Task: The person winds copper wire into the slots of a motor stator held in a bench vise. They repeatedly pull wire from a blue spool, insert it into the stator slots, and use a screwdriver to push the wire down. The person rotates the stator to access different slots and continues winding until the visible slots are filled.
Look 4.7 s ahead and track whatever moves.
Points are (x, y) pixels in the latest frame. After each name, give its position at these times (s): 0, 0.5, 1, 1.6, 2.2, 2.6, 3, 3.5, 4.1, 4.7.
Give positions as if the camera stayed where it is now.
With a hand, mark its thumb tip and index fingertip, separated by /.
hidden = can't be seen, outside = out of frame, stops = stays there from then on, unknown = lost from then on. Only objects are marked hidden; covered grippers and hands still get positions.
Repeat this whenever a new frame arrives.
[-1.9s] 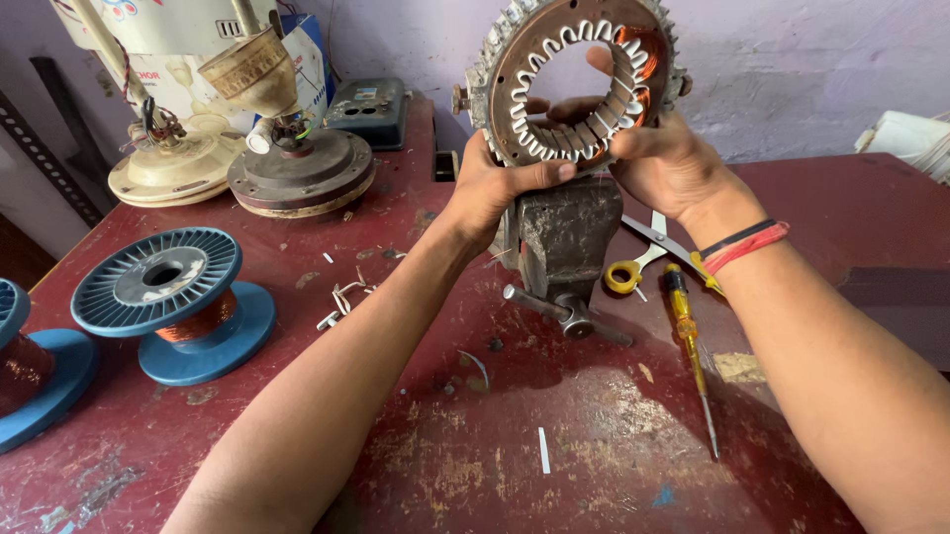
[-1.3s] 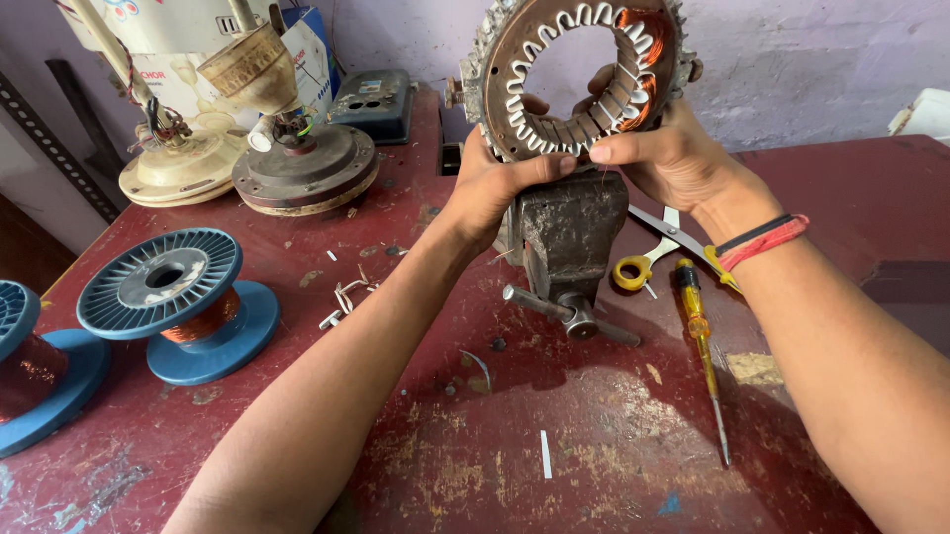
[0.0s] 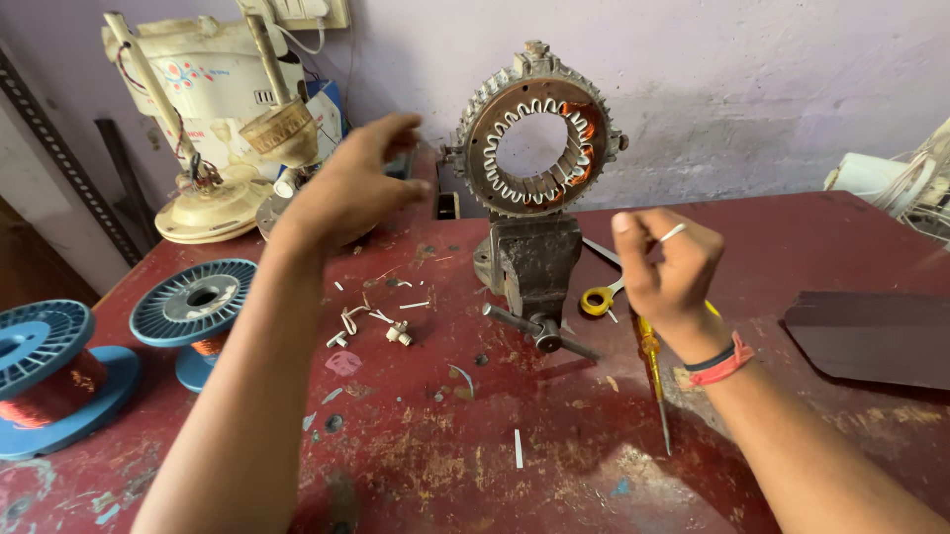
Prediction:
blue spool of copper wire with grey-centred flange: (205, 316) (243, 326) (333, 294) (307, 192) (375, 214) (253, 285) (268, 283) (245, 275) (272, 306) (248, 299)
thin copper wire strand: hidden hidden hidden (432, 309) (458, 302) (532, 379) (541, 311) hidden hidden (540, 221)
left hand: (426, 197)/(418, 126) (290, 330)/(226, 276) (308, 301)/(322, 234) (248, 225)/(278, 193) (295, 229)/(338, 207) (242, 237)/(269, 196) (222, 239)/(230, 226) (234, 262)/(215, 224) (305, 305)/(271, 234) (461, 175)/(496, 127)
right hand: (625, 212)/(626, 226) (564, 260)/(575, 279) (471, 371)/(477, 298) (465, 370)/(474, 355) (503, 314)/(478, 313) (629, 259)/(600, 285) (623, 308)/(606, 335) (527, 403)/(524, 416) (549, 263)/(541, 241) (553, 240)/(545, 224)

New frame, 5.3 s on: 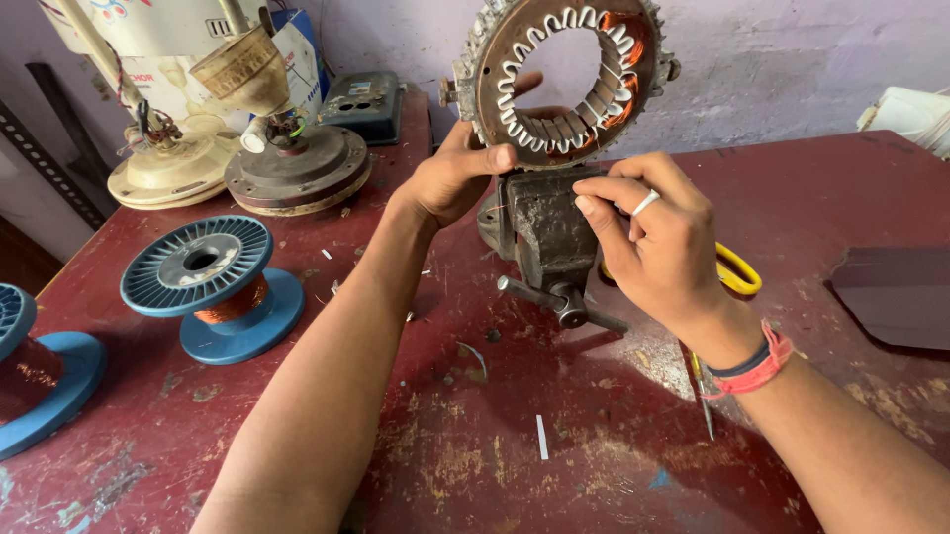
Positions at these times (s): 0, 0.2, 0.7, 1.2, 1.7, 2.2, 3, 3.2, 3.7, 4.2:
thin copper wire strand: (561, 172) (561, 181) (551, 252) (596, 189) (575, 138) (582, 139) (529, 260) (489, 297) (443, 298) (479, 281)
left hand: (511, 158)/(536, 80) (525, 164)/(536, 90) (557, 162)/(533, 97) (557, 161)/(531, 98) (553, 166)/(538, 98) (556, 162)/(539, 105) (557, 160)/(544, 122) (559, 162)/(546, 120) (562, 175)/(545, 114) (562, 175)/(548, 125)
right hand: (583, 199)/(583, 186) (583, 203)/(582, 195) (572, 269)/(572, 270) (630, 184)/(622, 189) (610, 186)/(581, 136) (608, 182)/(583, 141) (543, 259)/(545, 257) (511, 300)/(515, 297) (463, 310)/(472, 307) (488, 273)/(495, 270)

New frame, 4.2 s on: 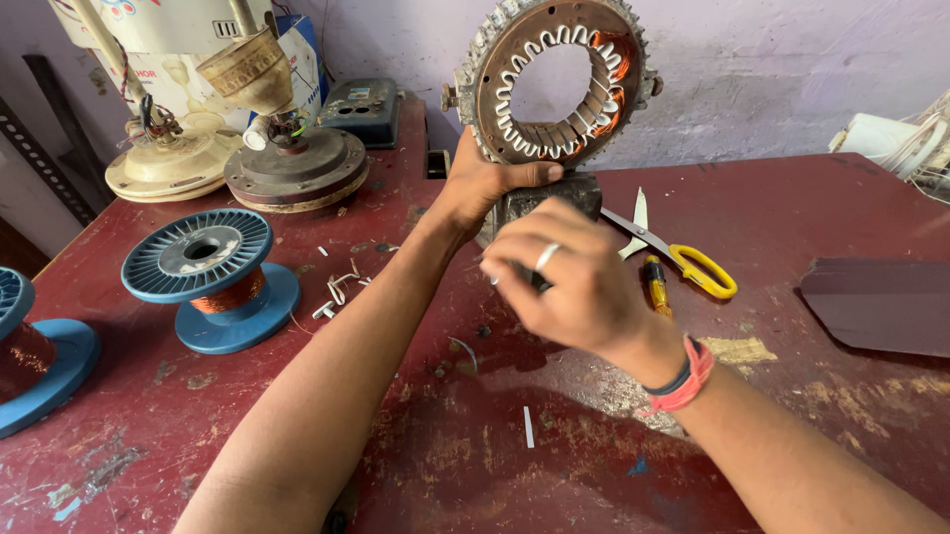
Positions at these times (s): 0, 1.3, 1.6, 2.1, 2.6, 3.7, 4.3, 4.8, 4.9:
thin copper wire strand: (481, 267) (557, 114) (546, 114) (556, 154) (543, 160) (568, 146) (572, 144) (572, 163) (574, 165)
left hand: (559, 176)/(548, 130) (419, 18)/(528, 51) (444, 20)/(530, 60) (462, 33)/(529, 60) (454, 28)/(535, 53) (459, 42)/(523, 60) (461, 48)/(525, 71) (481, 68)/(527, 77) (482, 67)/(533, 82)
right hand: (490, 259)/(496, 257) (548, 140)/(565, 94) (538, 150)/(551, 102) (564, 167)/(566, 158) (546, 179)/(550, 167) (575, 163)/(576, 149) (581, 159)/(579, 147) (582, 172)/(583, 178) (584, 173)/(587, 182)

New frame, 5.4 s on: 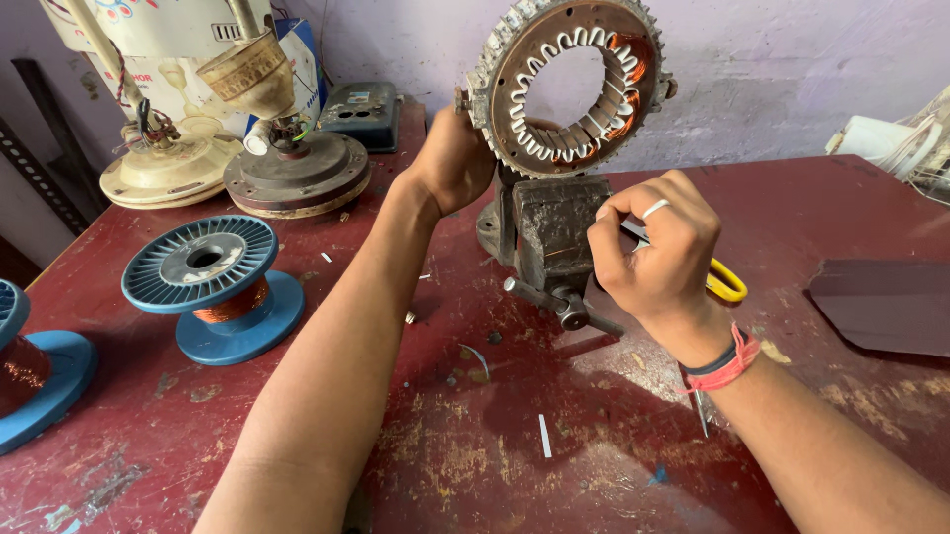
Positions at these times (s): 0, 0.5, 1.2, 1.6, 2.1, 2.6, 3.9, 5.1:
thin copper wire strand: (594, 205) (605, 189) (601, 201) (592, 197) (609, 194) (617, 202) (587, 170) (603, 191)
left hand: (488, 92)/(531, 98) (528, 180)/(554, 128) (582, 175)/(561, 133) (580, 174)/(536, 105) (577, 174)/(538, 113) (576, 175)/(542, 116) (568, 174)/(552, 125) (570, 176)/(558, 135)
right hand: (606, 204)/(613, 218) (590, 200)/(617, 227) (593, 214)/(616, 237) (591, 210)/(605, 215) (631, 211)/(623, 208) (636, 210)/(654, 203) (605, 181)/(598, 164) (606, 212)/(613, 217)

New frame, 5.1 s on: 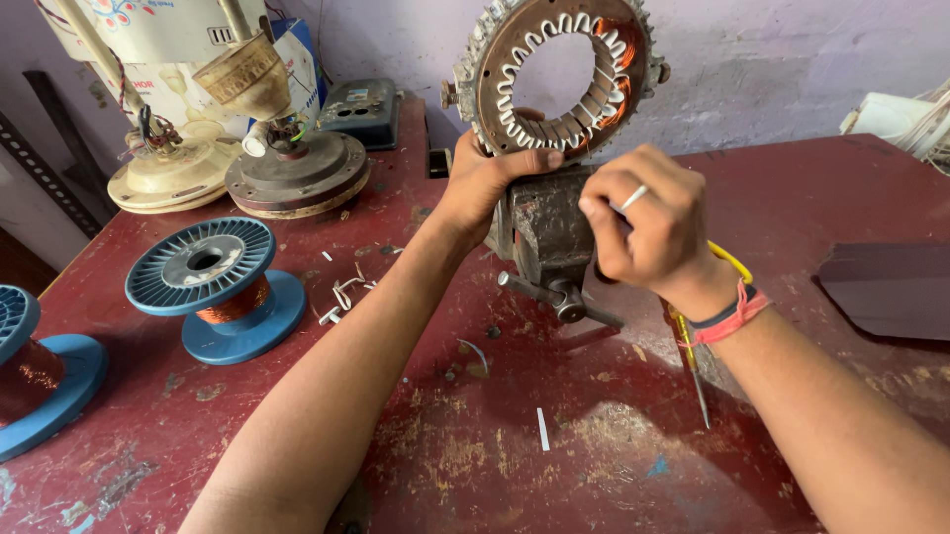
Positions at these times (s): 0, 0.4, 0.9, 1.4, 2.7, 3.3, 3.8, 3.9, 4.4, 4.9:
yellow-handled screwdriver: (687, 344) (687, 344) (687, 344) (687, 344) (687, 344) (687, 344) (687, 344) (687, 344) (687, 344) (714, 257)
thin copper wire strand: (585, 172) (524, 257) (581, 154) (585, 163) (636, 180) hidden hidden hidden (621, 193) (617, 201)
left hand: (554, 158)/(542, 117) (558, 157)/(542, 118) (554, 159)/(536, 89) (556, 161)/(543, 98) (594, 144)/(570, 95) (593, 152)/(582, 121) (589, 168)/(579, 139) (590, 168)/(581, 142) (592, 187)/(581, 159) (586, 189)/(574, 164)
right hand: (589, 193)/(597, 198) (528, 316)/(528, 314) (576, 175)/(587, 131) (606, 194)/(569, 177) (656, 256)/(659, 270) (715, 133)/(744, 77) (621, 150)/(606, 120) (622, 156)/(612, 122) (647, 151)/(626, 133) (700, 338)/(726, 332)

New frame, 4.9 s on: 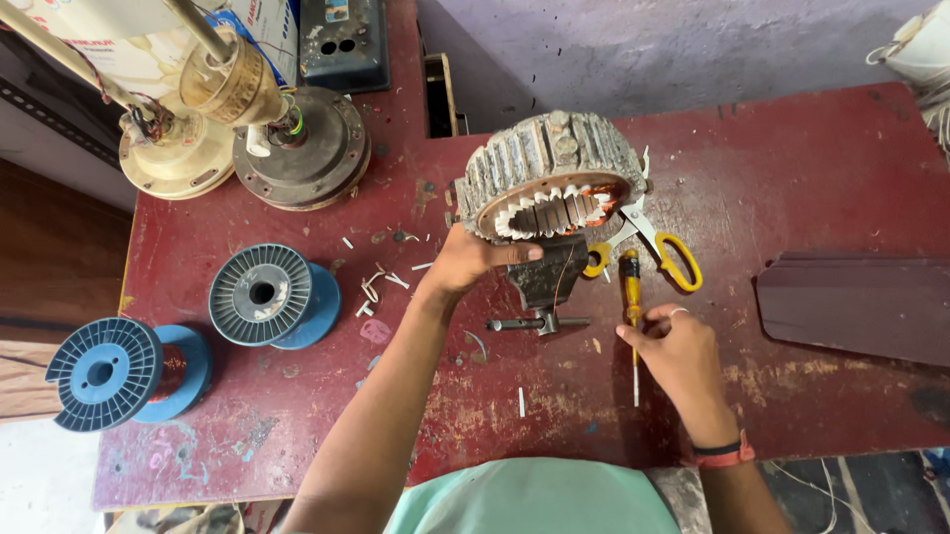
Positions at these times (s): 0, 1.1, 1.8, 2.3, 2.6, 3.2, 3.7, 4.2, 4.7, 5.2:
yellow-handled screwdriver: (632, 311) (632, 357) (594, 352) (596, 338) (597, 334) (605, 331) (598, 328) (609, 384) (579, 362) (556, 347)
right hand: (624, 330)/(649, 318) (590, 313)/(605, 310) (564, 306)/(570, 306) (566, 279)/(568, 281) (568, 271)/(569, 275) (566, 266)/(572, 271) (566, 266)/(573, 271) (573, 335)/(584, 331) (549, 315)/(554, 305) (529, 284)/(534, 269)

